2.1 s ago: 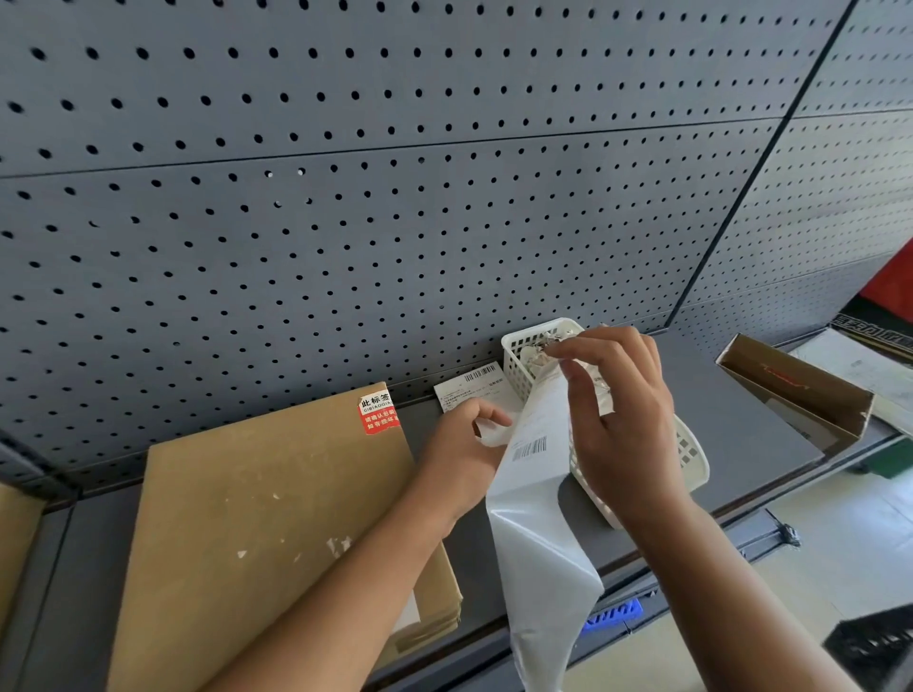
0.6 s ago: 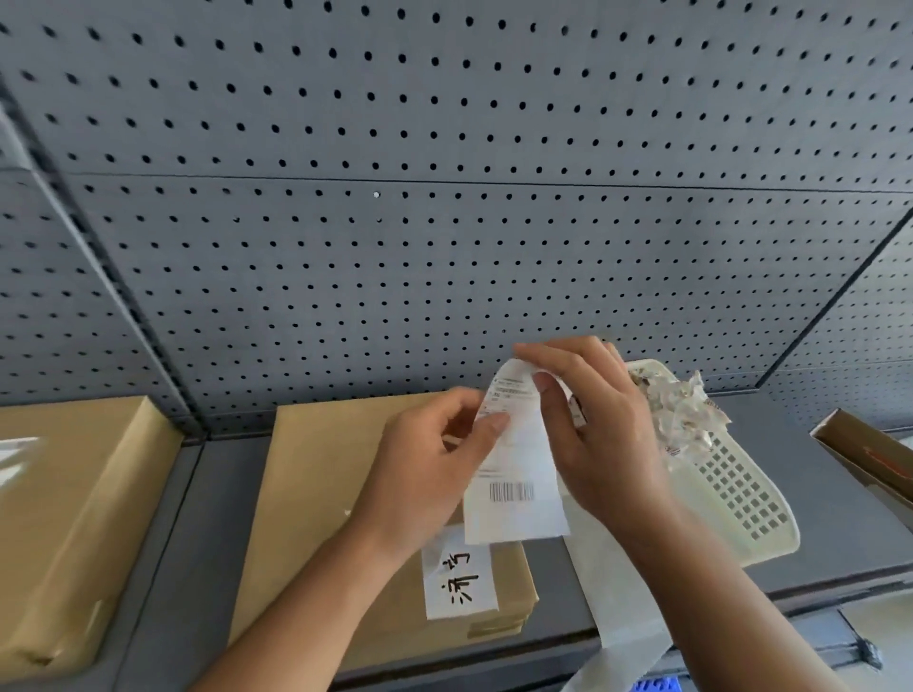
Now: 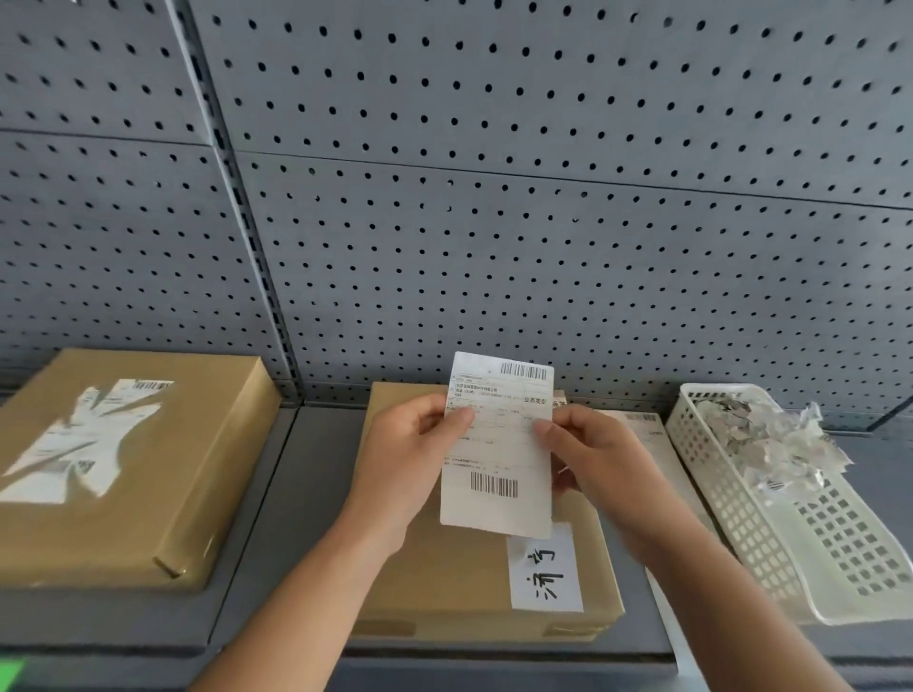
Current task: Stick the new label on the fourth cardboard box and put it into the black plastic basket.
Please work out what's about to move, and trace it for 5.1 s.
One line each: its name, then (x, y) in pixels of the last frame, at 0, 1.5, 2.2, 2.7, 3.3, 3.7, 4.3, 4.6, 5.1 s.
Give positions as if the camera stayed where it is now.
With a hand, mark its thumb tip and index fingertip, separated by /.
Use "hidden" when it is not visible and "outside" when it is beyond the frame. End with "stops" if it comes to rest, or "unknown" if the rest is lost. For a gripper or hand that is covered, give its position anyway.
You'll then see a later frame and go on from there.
new white shipping label: (498, 445) (478, 473) (474, 477) (465, 473) (475, 467) stops
left hand: (468, 408)/(481, 407) (440, 448)/(437, 407) (463, 437)/(474, 396) (451, 447)/(454, 393) (454, 449)/(449, 392) (464, 481)/(469, 418) (475, 507)/(467, 431) (467, 528)/(456, 507) (406, 524)/(387, 444)
right hand: (538, 421)/(529, 438) (514, 447)/(520, 418) (494, 454)/(487, 424) (479, 454)/(476, 415) (493, 465)/(485, 414) (481, 494)/(478, 450) (501, 517)/(496, 462) (485, 537)/(486, 491) (545, 542)/(558, 468)

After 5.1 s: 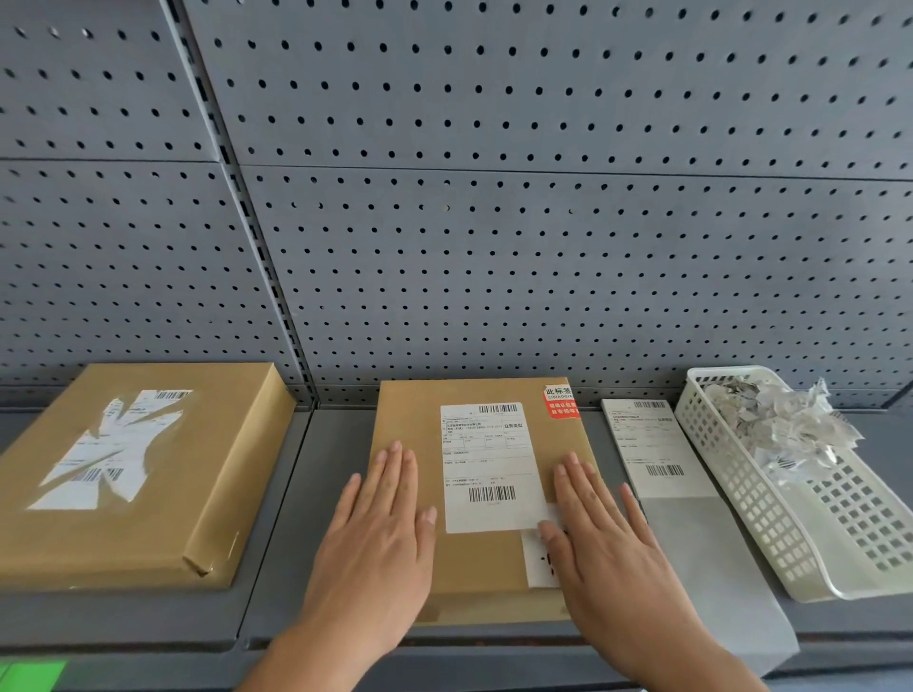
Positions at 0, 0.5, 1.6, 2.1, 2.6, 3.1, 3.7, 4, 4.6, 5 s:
new white shipping label: (489, 465) (488, 466) outside outside hidden hidden hidden outside outside outside
cardboard box with red sticker and handwritten tag: (488, 499) (485, 499) (848, 596) outside hidden hidden outside outside outside outside
left hand: (420, 511)/(399, 438) (411, 498)/(401, 463) (736, 572)/(720, 498) outside outside unknown
right hand: (557, 525)/(567, 454) (569, 500)/(570, 469) outside outside unknown

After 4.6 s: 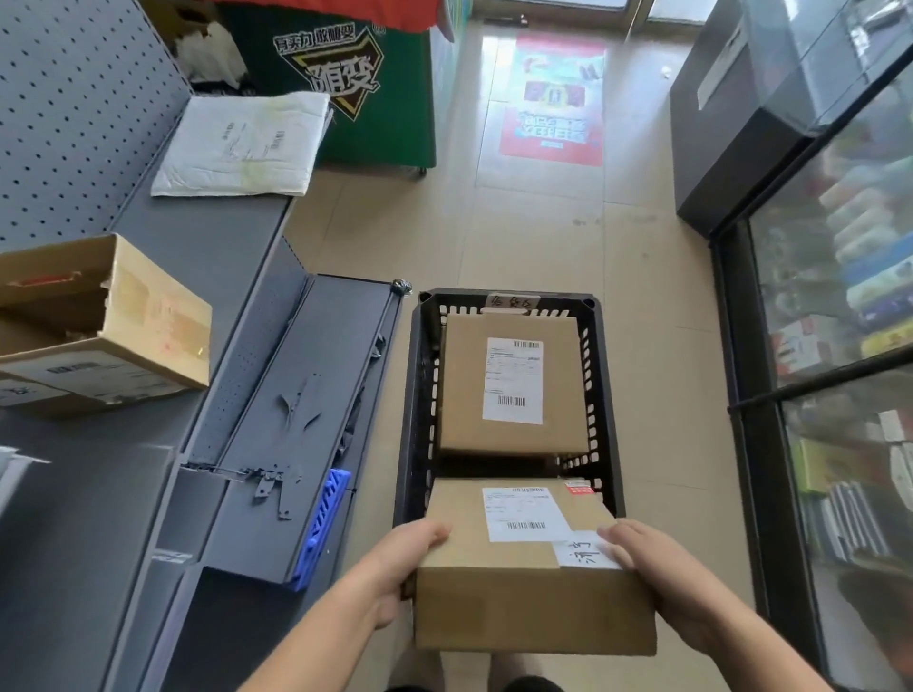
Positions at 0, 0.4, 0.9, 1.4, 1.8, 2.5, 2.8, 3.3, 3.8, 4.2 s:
new white shipping label: (524, 514) (516, 478) (519, 455) hidden hidden hidden hidden hidden hidden hidden
cardboard box with red sticker and handwritten tag: (531, 565) (523, 516) (516, 486) (509, 481) (509, 475) (507, 476) (511, 484) (514, 481) (508, 495) (508, 495)
left hand: (447, 532)/(456, 543) (444, 475)/(457, 504) (438, 441)/(455, 465) (458, 446)/(428, 467) (454, 450)/(426, 458) (451, 449)/(426, 453) (458, 447)/(429, 443) (455, 446)/(426, 428) (418, 396)/(401, 366) (284, 373)/(272, 338)
right hand: (600, 538)/(591, 553) (597, 468)/(578, 491) (601, 448)/(559, 468) (591, 462)/(565, 469) (581, 471)/(572, 469) (584, 463)/(570, 476) (590, 447)/(579, 457) (586, 441)/(578, 439) (546, 386)/(542, 371) (457, 335)/(454, 308)

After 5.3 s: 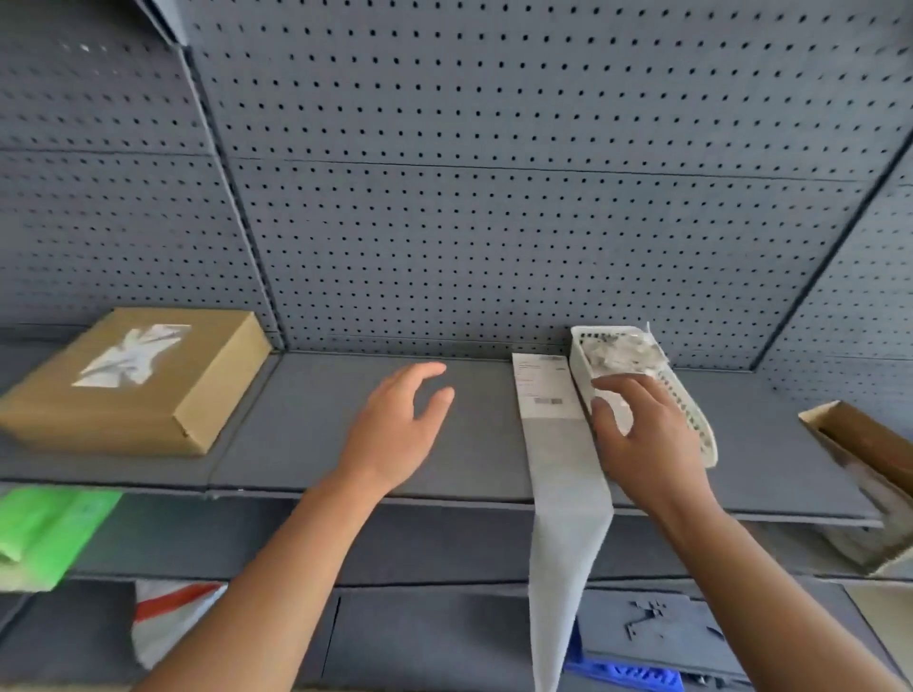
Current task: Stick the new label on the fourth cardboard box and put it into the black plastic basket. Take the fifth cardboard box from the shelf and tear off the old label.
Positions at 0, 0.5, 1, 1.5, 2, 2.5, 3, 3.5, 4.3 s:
cardboard box with torn label: (140, 377) (140, 377) (140, 377) (140, 377) (135, 379) (166, 371) (276, 369) (369, 378) (396, 396)
torn scrap of old label: hidden hidden hidden hidden hidden hidden (264, 315) (359, 324) (383, 342)
small barcode scrap of old label: hidden hidden (163, 327) (163, 327) (164, 327) (193, 316) (293, 314) (382, 323) (403, 341)
left hand: (446, 389)/(445, 365) (224, 357)/(226, 338) (46, 388)/(46, 376) outside (12, 369)/(46, 392) (58, 367)/(75, 376) (192, 356)/(193, 357) (293, 352)/(294, 354) (323, 359)/(314, 352)
right hand: (598, 400)/(594, 383) (391, 333)/(388, 324) (262, 326)/(261, 318) (207, 347)/(218, 330) (185, 368)/(201, 348) (224, 357)/(240, 337) (329, 351)/(337, 333) (427, 365)/(427, 349) (453, 373)/(473, 356)

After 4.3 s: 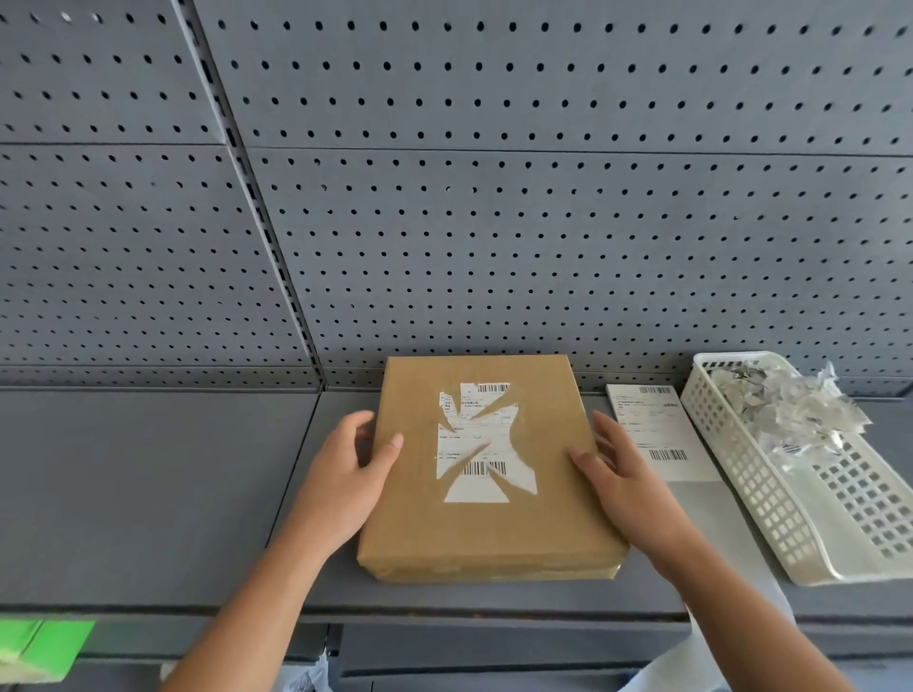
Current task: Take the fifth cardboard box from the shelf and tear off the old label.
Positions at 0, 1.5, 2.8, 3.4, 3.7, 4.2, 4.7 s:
torn scrap of old label: (471, 395) (469, 398) (474, 403) (525, 366) (536, 371) (543, 374) (605, 394)
left hand: (397, 428)/(378, 409) (426, 399)/(443, 381) stops
right hand: (574, 443)/(588, 410) (487, 385)/(470, 387) (483, 388)/(472, 392) (538, 360)/(533, 359) (507, 367)/(531, 368) (544, 359)/(523, 350) (609, 399)/(598, 397)

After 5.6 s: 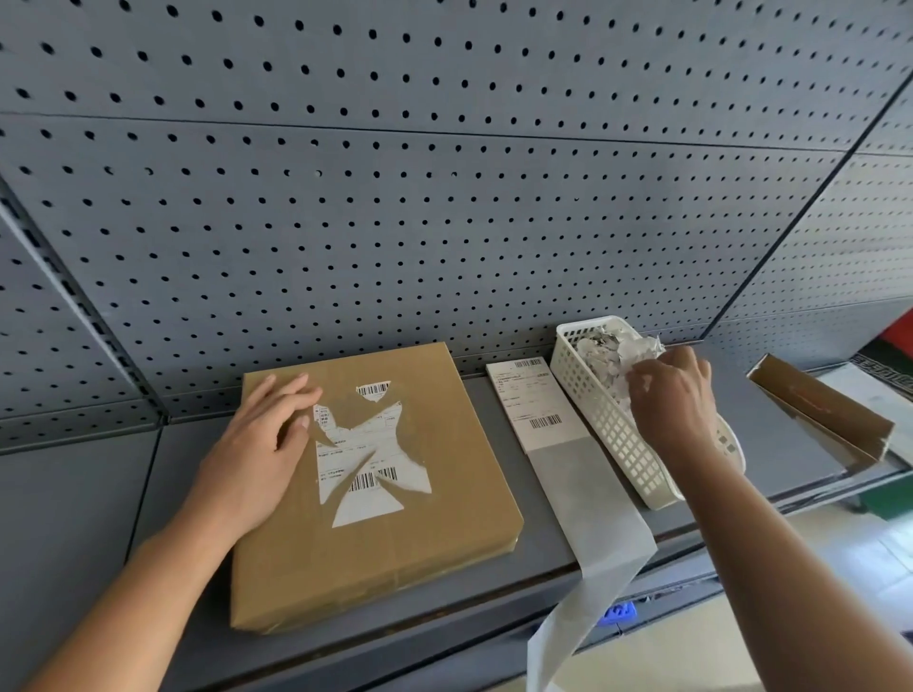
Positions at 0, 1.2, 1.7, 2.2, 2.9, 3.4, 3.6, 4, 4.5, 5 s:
right hand: (638, 374)/(635, 372) (489, 353)/(475, 347) (399, 372)/(379, 376) (380, 377)/(362, 385) (379, 384)/(366, 386) (390, 378)/(367, 380) (388, 380)/(366, 384) (394, 378)/(376, 382) (373, 394)/(360, 385) (370, 386)/(362, 378)

